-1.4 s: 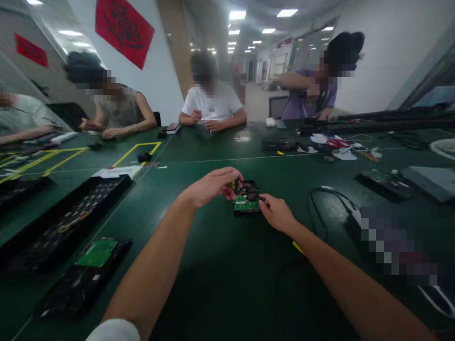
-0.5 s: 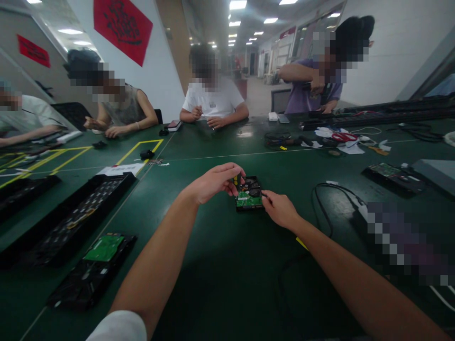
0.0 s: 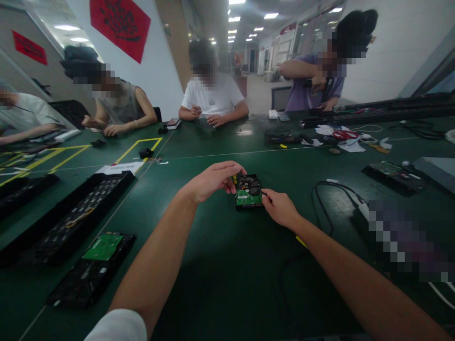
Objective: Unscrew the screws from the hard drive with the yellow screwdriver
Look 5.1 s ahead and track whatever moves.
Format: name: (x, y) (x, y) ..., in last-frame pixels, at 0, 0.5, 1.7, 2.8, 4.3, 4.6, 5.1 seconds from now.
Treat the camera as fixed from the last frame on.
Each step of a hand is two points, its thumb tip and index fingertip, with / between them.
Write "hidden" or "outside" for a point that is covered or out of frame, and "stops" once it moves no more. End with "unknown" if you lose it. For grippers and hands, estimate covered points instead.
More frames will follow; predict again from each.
yellow and black screwdriver: (237, 179) (232, 179) (234, 179) (237, 178) (237, 179) (239, 179) (248, 177)
left hand: (243, 168)/(245, 174) (238, 167)/(241, 174) (241, 169)/(242, 174) (242, 168)/(243, 175) (244, 166)/(245, 174) (245, 165)/(246, 173) (252, 165)/(253, 175)
right hand: (263, 196)/(259, 191) (262, 196)/(259, 191) (262, 195)/(259, 190) (263, 196)/(259, 191) (261, 192)/(260, 197) (263, 193)/(263, 197) (269, 194)/(268, 200)

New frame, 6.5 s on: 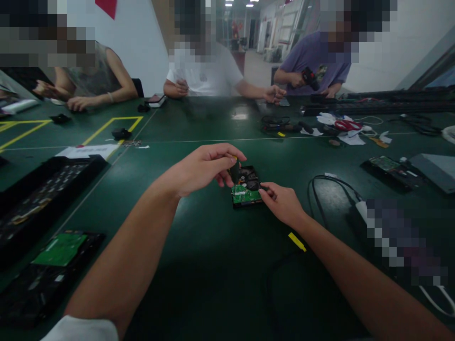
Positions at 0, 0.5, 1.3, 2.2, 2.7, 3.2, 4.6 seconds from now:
yellow and black screwdriver: (235, 171) (238, 177) (234, 178) (237, 174) (235, 175) (240, 168) (237, 159)
left hand: (241, 161)/(247, 162) (247, 168)/(249, 172) (247, 165)/(247, 168) (248, 161)/(249, 164) (250, 163)/(246, 162) (249, 166)/(248, 166) (246, 163)/(239, 153)
right hand: (261, 190)/(259, 187) (261, 191)/(258, 187) (261, 192)/(259, 189) (261, 192)/(259, 186) (262, 194)/(256, 193) (261, 205)/(257, 197) (258, 202)/(256, 194)

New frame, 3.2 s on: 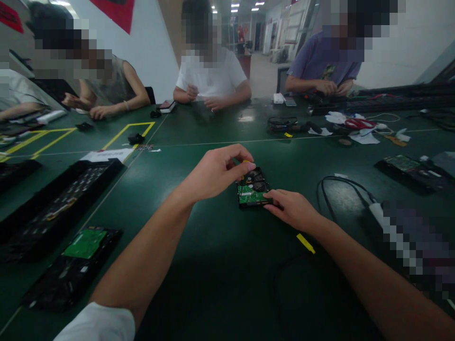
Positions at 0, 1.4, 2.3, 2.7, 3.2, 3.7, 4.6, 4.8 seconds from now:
yellow and black screwdriver: (246, 169) (243, 160) (245, 163) (242, 165) (237, 164) (235, 168) (236, 163) (236, 163)
left hand: (255, 166)/(254, 166) (252, 164)/(246, 154) (244, 161)/(249, 153) (243, 164)/(248, 155) (244, 164)/(244, 155) (231, 158)/(243, 153) (243, 164)/(243, 158) (242, 163)/(243, 158)

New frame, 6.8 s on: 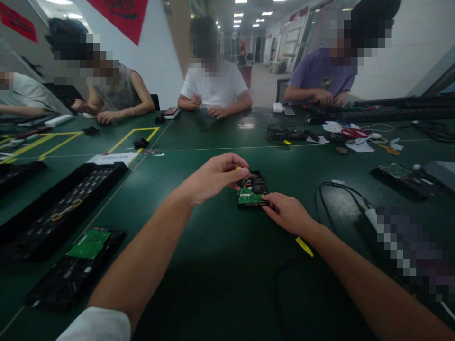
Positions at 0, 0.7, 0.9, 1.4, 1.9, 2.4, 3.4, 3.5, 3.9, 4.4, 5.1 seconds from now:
left hand: (252, 172)/(249, 169) (253, 182)/(258, 183) (253, 179)/(256, 178) (251, 171)/(251, 180) (252, 173)/(252, 171) (252, 175)/(254, 179) (248, 175)/(254, 178) (247, 174)/(254, 178) (244, 166)/(249, 175) (245, 164)/(243, 172) (244, 165)/(246, 170)

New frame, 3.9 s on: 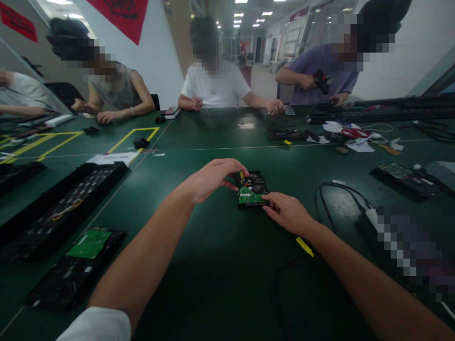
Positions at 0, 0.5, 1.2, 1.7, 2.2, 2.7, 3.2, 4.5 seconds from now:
left hand: (244, 166)/(249, 175) (245, 163)/(243, 172) (244, 164)/(246, 170) (249, 167)/(250, 173) (249, 167)/(247, 167) (247, 166)/(250, 168) (244, 164)/(247, 168) (247, 167)/(242, 169)

